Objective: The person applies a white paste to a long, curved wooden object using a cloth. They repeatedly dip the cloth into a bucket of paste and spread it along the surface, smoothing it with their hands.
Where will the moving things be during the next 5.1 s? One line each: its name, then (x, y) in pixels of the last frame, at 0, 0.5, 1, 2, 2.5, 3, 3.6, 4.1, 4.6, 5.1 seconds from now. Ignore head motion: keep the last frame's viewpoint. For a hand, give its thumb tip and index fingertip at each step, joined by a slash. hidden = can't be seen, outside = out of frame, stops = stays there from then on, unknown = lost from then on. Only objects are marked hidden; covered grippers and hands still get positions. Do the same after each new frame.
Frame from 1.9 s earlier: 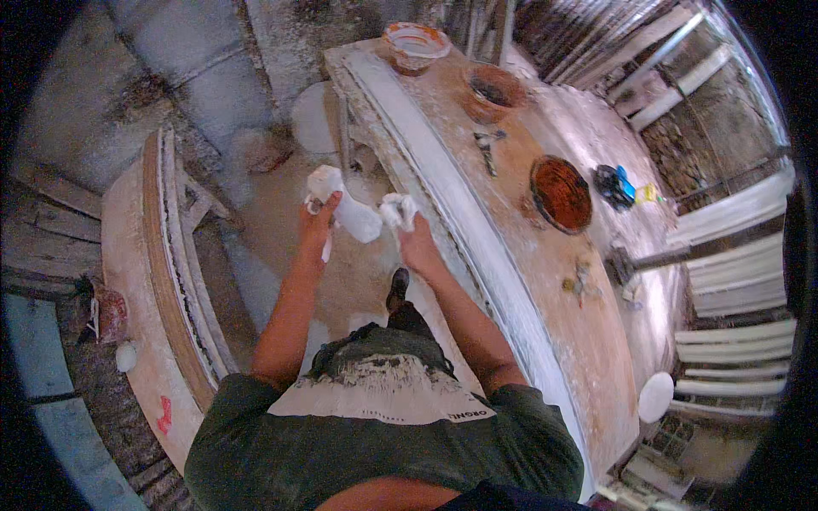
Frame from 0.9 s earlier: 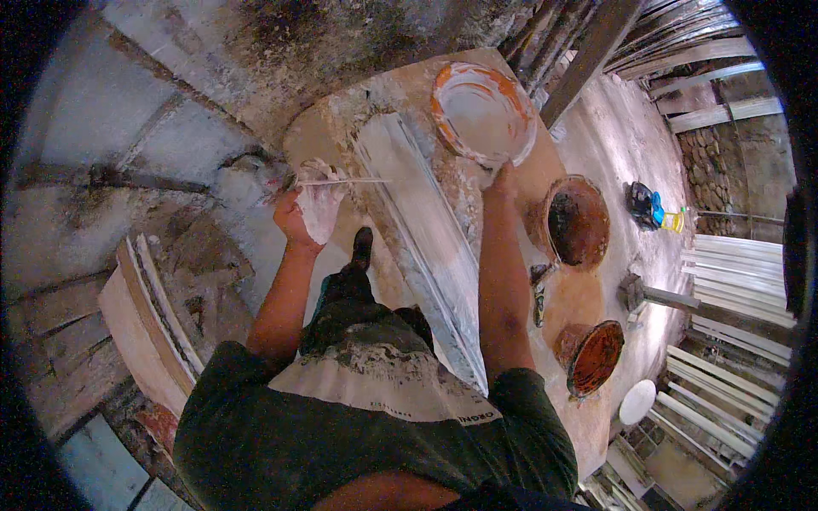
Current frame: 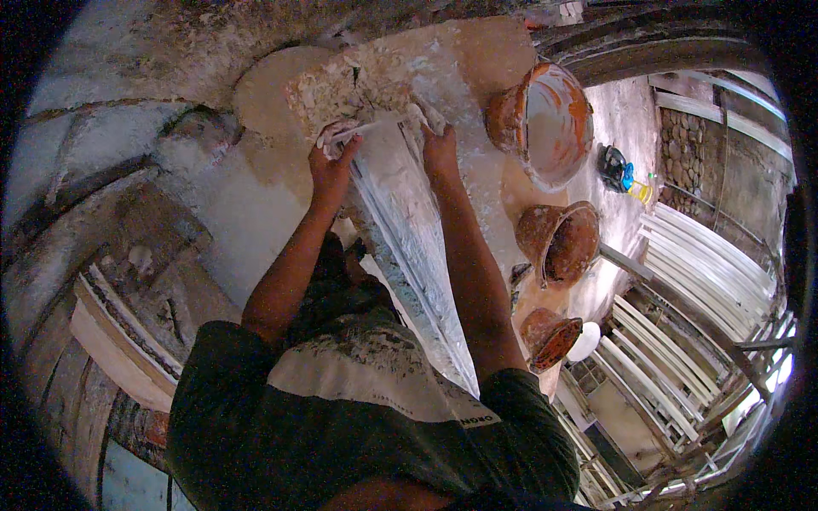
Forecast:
flat white plastic scraper: (377, 124) (388, 152) (428, 243) (482, 355) (493, 378) (498, 397) (505, 416) (508, 422) (507, 425) (509, 431)
paste-soaked white wiping cloth: (431, 118) (437, 145) (469, 235) (504, 351) (510, 371) (514, 391) (518, 411) (519, 417) (519, 418) (507, 426)
small crumpled white rag: (335, 138) (343, 172) (395, 257) (462, 361) (476, 388) (485, 405) (494, 421) (500, 427) stops
left hand: (352, 135)/(349, 127) (352, 171)/(355, 167) (408, 261)/(411, 252) (466, 364)/(469, 355) (481, 391)/(481, 383) (490, 408)/(489, 401) (498, 423)/(499, 417) (503, 429)/(504, 423) (502, 432)/(501, 428) (503, 435)/(503, 430)
right hand: (419, 125)/(427, 115) (418, 151)/(421, 138) (453, 242)/(461, 229) (496, 354)/(499, 346) (503, 374)/(504, 368) (508, 394)/(510, 389) (514, 414)/(516, 410) (515, 420)/(518, 415) (515, 422)/(518, 417) (510, 426)/(511, 421)

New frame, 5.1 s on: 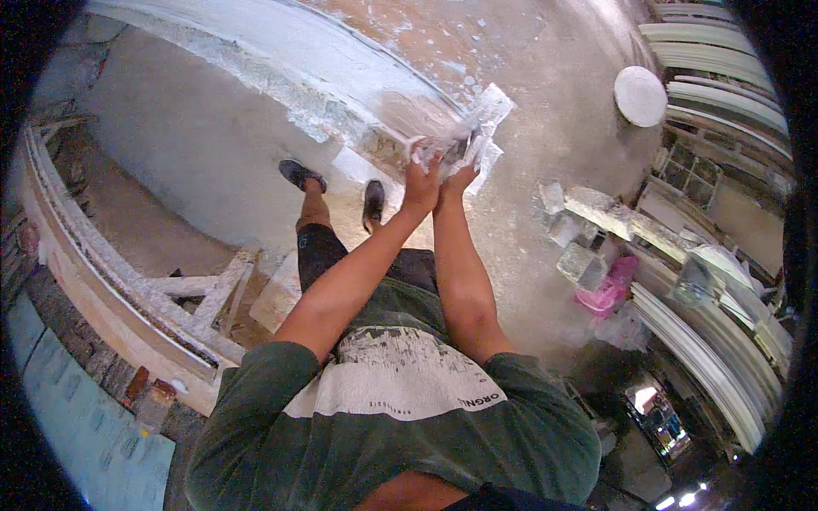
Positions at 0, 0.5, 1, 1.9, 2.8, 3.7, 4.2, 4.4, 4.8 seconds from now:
flat white plastic scraper: (458, 135) (530, 159) (277, 18) outside hidden hidden hidden hidden hidden
paste-soaked white wiping cloth: (470, 151) (459, 159) (454, 88) outside hidden hidden hidden hidden hidden
small crumpled white rag: (421, 152) (491, 155) (270, 80) (133, 15) hidden hidden hidden hidden hidden
left hand: (435, 152)/(428, 139) (503, 162)/(495, 147) (261, 54)/(265, 51) (132, 4)/outside unknown
right hand: (472, 140)/(473, 128) (483, 146)/(470, 146) (450, 83)/(457, 84) outside unknown

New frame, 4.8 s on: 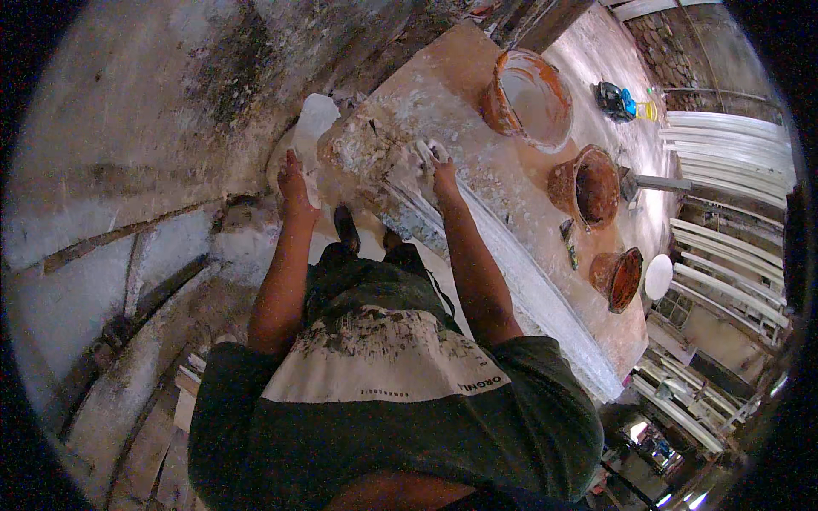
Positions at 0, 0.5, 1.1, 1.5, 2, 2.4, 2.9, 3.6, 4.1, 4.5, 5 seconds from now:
flat white plastic scraper: (313, 124) (294, 133) (292, 111) (356, 84) (434, 70) hidden hidden (423, 90) stops
paste-soaked white wiping cloth: (433, 153) (377, 85) (377, 71) (413, 97) (508, 206) (521, 220) (487, 130) (469, 160) (518, 208) (512, 258) (492, 228)
small crumpled white rag: (311, 187) (296, 194) (295, 175) (337, 133) (400, 111) (452, 98) (467, 117) (476, 132) (415, 165) (357, 273) (292, 336)
orange bucket of white paste: (529, 100) (529, 100) (529, 100) (529, 100) (529, 100) (533, 106) (538, 148) (536, 151) (508, 172) (455, 211) (317, 279)
left hand: (290, 152)/(302, 152) (279, 155)/(287, 154) (285, 143)/(293, 139) (342, 100)/(345, 102) (463, 83)/(437, 80) (489, 93)/(477, 87) (490, 134)/(477, 120) (500, 148)/(493, 134) (447, 175)/(419, 152) (376, 231)/(340, 211) (285, 313)/(258, 308)
right hand: (423, 152)/(429, 145) (374, 97)/(377, 84) (367, 89)/(375, 83) (403, 109)/(410, 104) (497, 201)/(504, 197) (515, 215)/(517, 214) (475, 149)/(483, 147) (477, 135)/(460, 132) (538, 191)/(528, 182) (524, 241)/(517, 237) (511, 211)/(491, 203)

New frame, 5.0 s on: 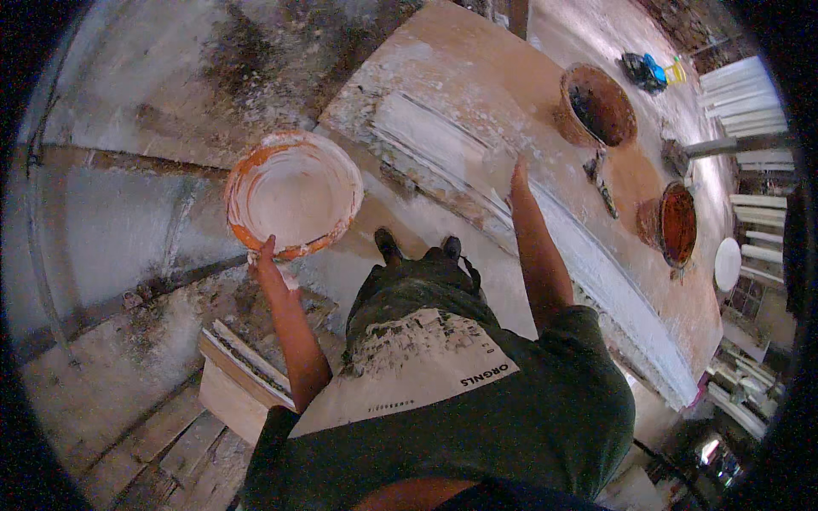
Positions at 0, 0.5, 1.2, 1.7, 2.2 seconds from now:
paste-soaked white wiping cloth: (501, 170) (424, 92) (405, 101) (431, 94) (438, 97)
small crumpled white rag: (284, 272) (260, 286) (278, 238) (268, 221) (274, 215)
orange bucket of white paste: (293, 194) (254, 216) (297, 167) (301, 170) (308, 168)
left hand: (272, 239)/(259, 247) (246, 259)/(240, 264) (279, 205)/(267, 210) (284, 206)/(275, 208) (292, 204)/(282, 202)
right hand: (515, 146)/(496, 144) (414, 93)/(423, 97) (396, 107)/(408, 106) (425, 102)/(436, 100) (425, 110)/(439, 106)

